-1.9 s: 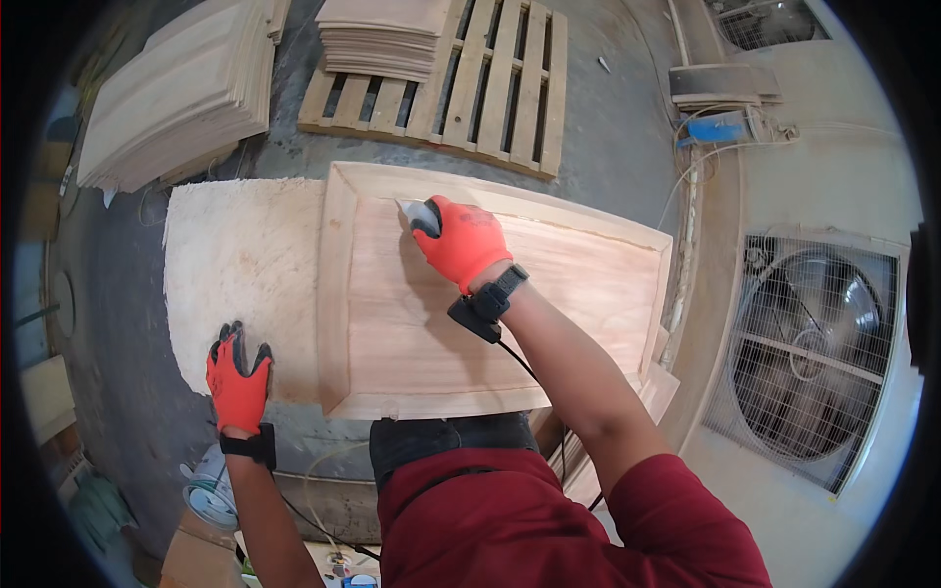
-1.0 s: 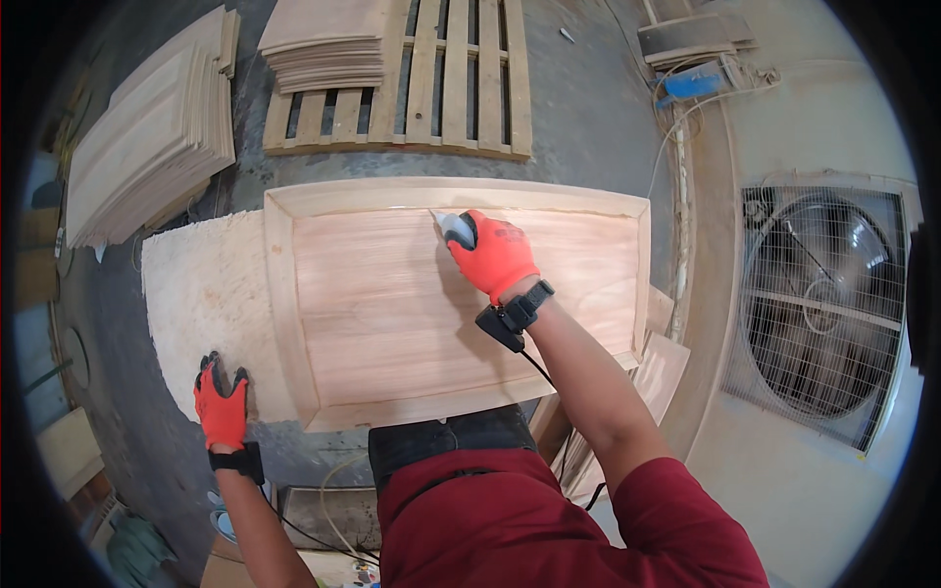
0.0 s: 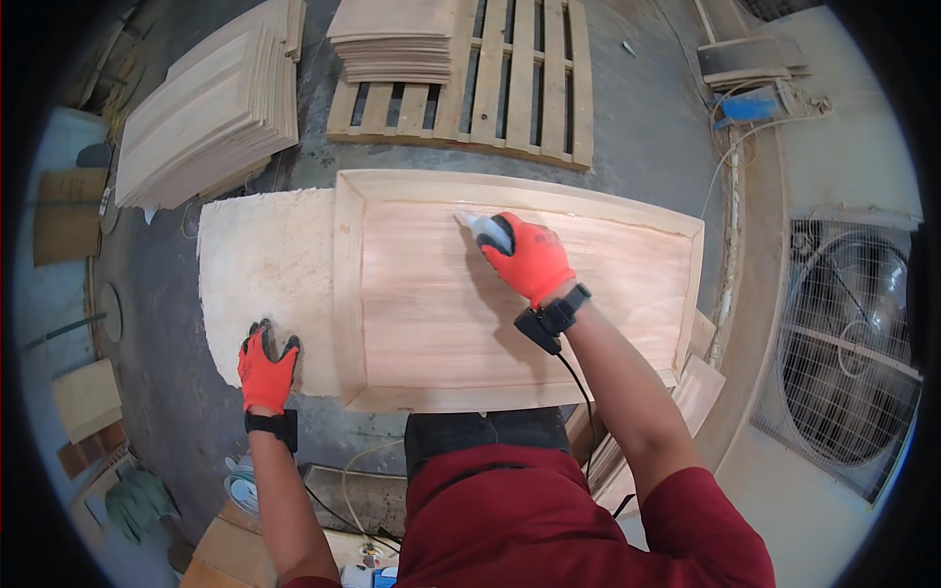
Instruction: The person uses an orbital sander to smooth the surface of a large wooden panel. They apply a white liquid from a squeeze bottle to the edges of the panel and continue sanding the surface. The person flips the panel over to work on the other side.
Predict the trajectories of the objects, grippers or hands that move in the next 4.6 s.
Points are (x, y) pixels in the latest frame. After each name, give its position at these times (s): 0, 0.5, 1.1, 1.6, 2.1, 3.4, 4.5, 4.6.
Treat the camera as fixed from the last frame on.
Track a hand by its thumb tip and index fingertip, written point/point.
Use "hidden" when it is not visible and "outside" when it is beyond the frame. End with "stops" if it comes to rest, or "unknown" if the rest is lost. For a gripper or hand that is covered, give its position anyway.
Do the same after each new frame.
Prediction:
small white squeeze bottle: (488, 231) (409, 217) (414, 217) (526, 330) (559, 441) (265, 365) stops
left hand: (292, 347)/(262, 325) (297, 350)/(267, 327) (298, 350)/(268, 326) (283, 348)/(260, 320) (285, 331)/(255, 290) (264, 409)/(271, 393) (321, 474)/(319, 448) (323, 473)/(321, 445)
right hand: (485, 247)/(498, 231) (417, 232)/(431, 213) (421, 233)/(435, 214) (507, 334)/(511, 320) (549, 438)/(556, 423) (348, 441)/(365, 420) (386, 523)/(392, 523) (392, 523)/(402, 523)

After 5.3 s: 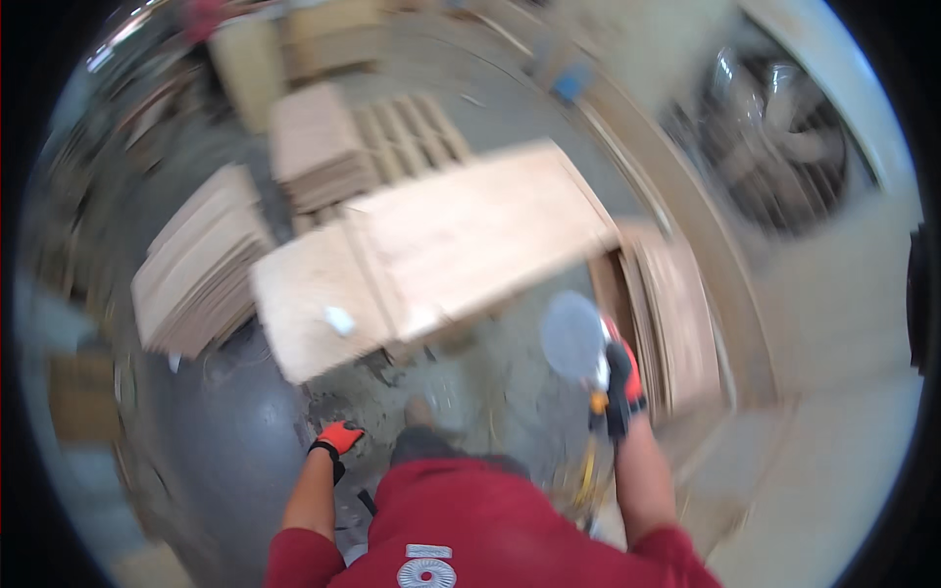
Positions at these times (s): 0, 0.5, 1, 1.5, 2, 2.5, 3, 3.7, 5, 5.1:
pneumatic orbital sander: (585, 341) (476, 272) (465, 162) (476, 160) (472, 156) (477, 153) (462, 153) (457, 148) (500, 184) (496, 203)
left hand: (359, 433)/(347, 426) (395, 400)/(384, 390) (475, 324)/(464, 303) (500, 274)/(496, 261) (516, 244)/(516, 243) (519, 251)/(520, 246) (528, 250)/(523, 251) (534, 248)/(533, 250) (379, 244)/(400, 241) (368, 253)/(387, 248)
right hand: (610, 345)/(593, 321) (485, 290)/(491, 243) (483, 171)/(486, 148) (480, 180)/(500, 141) (471, 183)/(489, 138) (469, 178)/(490, 139) (458, 181)/(477, 140) (450, 178)/(473, 133) (507, 192)/(507, 160) (499, 212)/(500, 177)

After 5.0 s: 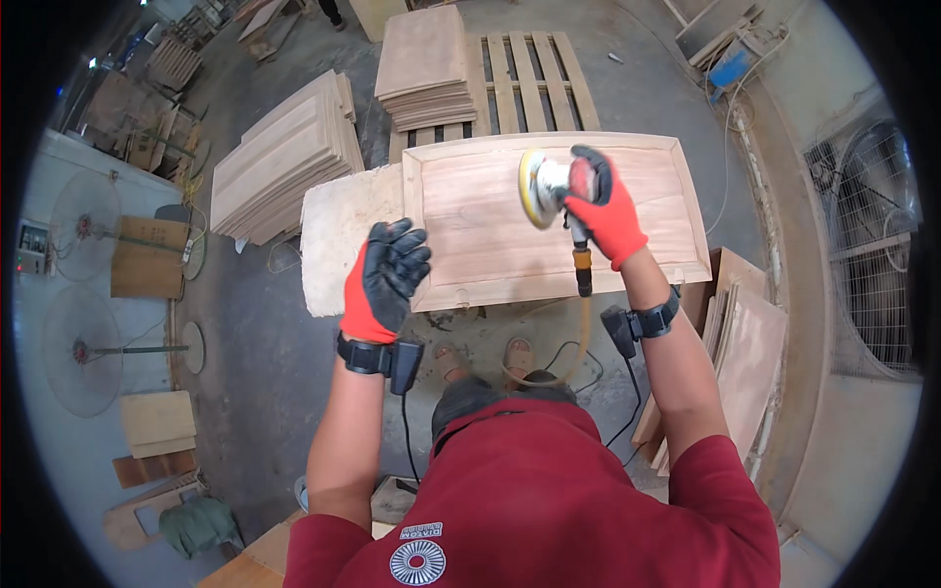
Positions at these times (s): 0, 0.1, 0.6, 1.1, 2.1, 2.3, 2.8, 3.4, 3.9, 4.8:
pneumatic orbital sander: (556, 185) (552, 203) (548, 221) stops
left hand: (377, 232)/(408, 228) (367, 236)/(395, 231) (352, 215)/(378, 208) (361, 172)/(382, 163) (357, 151)/(387, 140) (417, 181)/(401, 163) (341, 145)/(357, 137) (382, 184)/(389, 177) (365, 176)/(378, 168) (441, 262)/(458, 256)
right hand: (560, 198)/(578, 154) (553, 214)/(570, 170) (538, 226)/(548, 181) (392, 311)/(377, 290) (406, 326)/(392, 323) (402, 332)/(396, 324) (395, 326)/(380, 324) (401, 340)/(387, 331) (380, 332)/(362, 317) (536, 153)/(514, 156)

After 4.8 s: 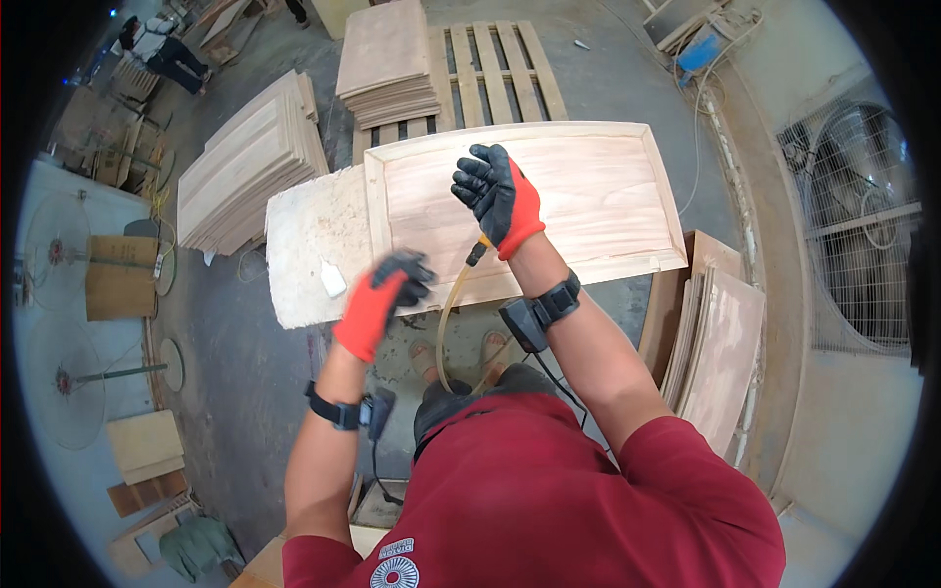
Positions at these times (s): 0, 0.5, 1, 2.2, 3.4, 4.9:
pneumatic orbital sander: (519, 212) (519, 212) hidden (437, 259) (405, 258) (382, 159)
left hand: (403, 269)/(421, 261) (509, 300)/(516, 296) (496, 336)/(497, 307) (388, 307)/(414, 323) (272, 249)/(279, 245) (304, 261)/(290, 250)
right hand: (498, 147)/(475, 151) (432, 172)/(442, 134) (478, 177)/(478, 166) (440, 277)/(429, 243) (404, 272)/(396, 240) (377, 167)/(380, 138)

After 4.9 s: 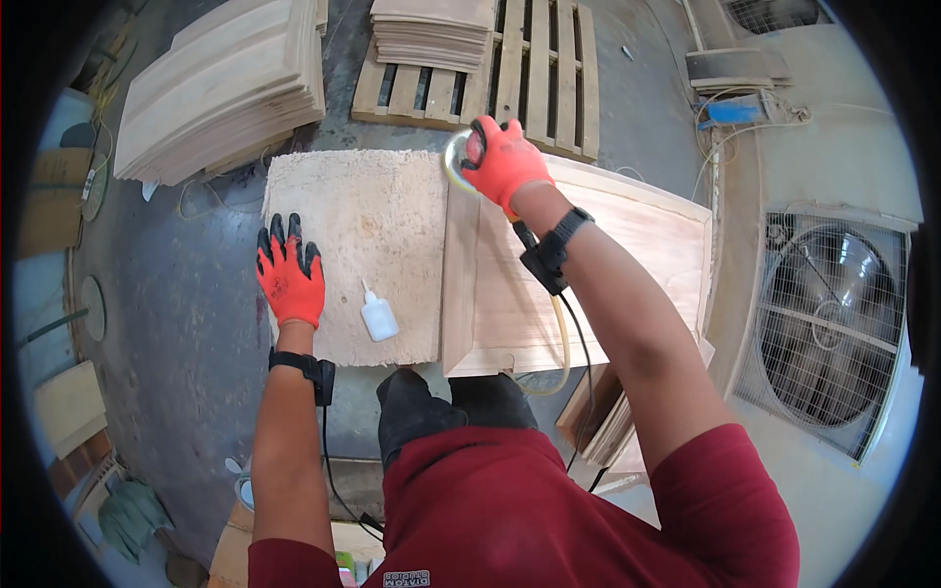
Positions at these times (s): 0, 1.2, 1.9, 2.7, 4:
pneumatic orbital sander: (470, 157) (456, 306) (509, 336) (648, 318) (664, 317)
left hand: (313, 258)/(291, 236) (314, 255)/(290, 235) (432, 262)/(415, 221) (467, 293)/(449, 249) (454, 300)/(432, 245)
right hand: (469, 173)/(481, 131) (464, 333)/(457, 293) (500, 361)/(514, 321) (646, 323)/(663, 305) (665, 322)/(679, 312)

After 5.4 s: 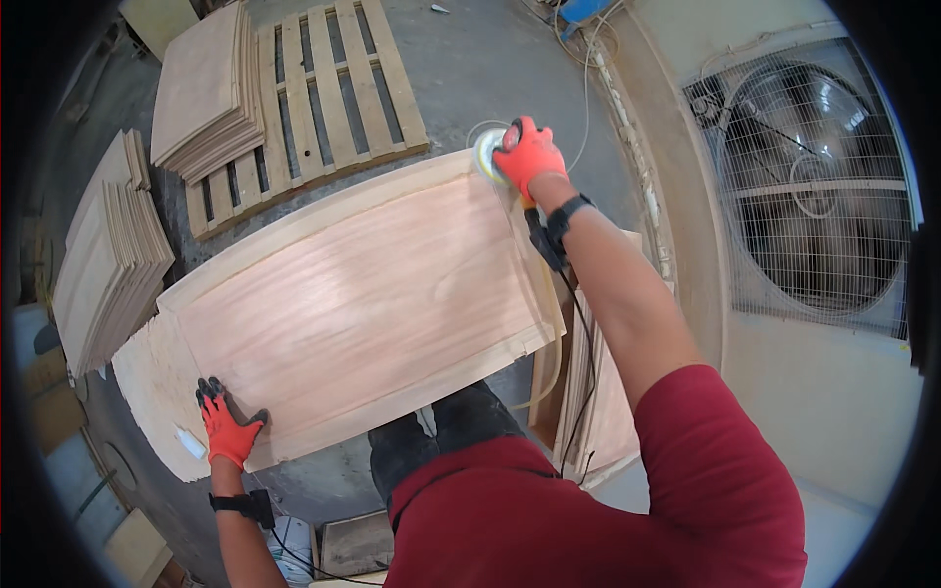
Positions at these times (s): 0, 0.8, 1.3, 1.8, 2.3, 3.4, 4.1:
pneumatic orbital sander: (498, 151) (515, 256) (526, 254) (322, 208) (400, 175) (214, 262) (245, 249)
left hand: (259, 425)/(217, 391) (254, 420)/(213, 386) (269, 425)/(217, 388) (273, 426)/(212, 382) (271, 429)/(218, 388) (277, 440)/(241, 399) (287, 454)/(254, 418)
right hand: (493, 160)/(513, 134) (513, 273)/(531, 235) (523, 261)/(548, 229) (317, 216)/(331, 181) (398, 182)/(416, 152) (212, 269)/(220, 238) (243, 258)/(253, 225)

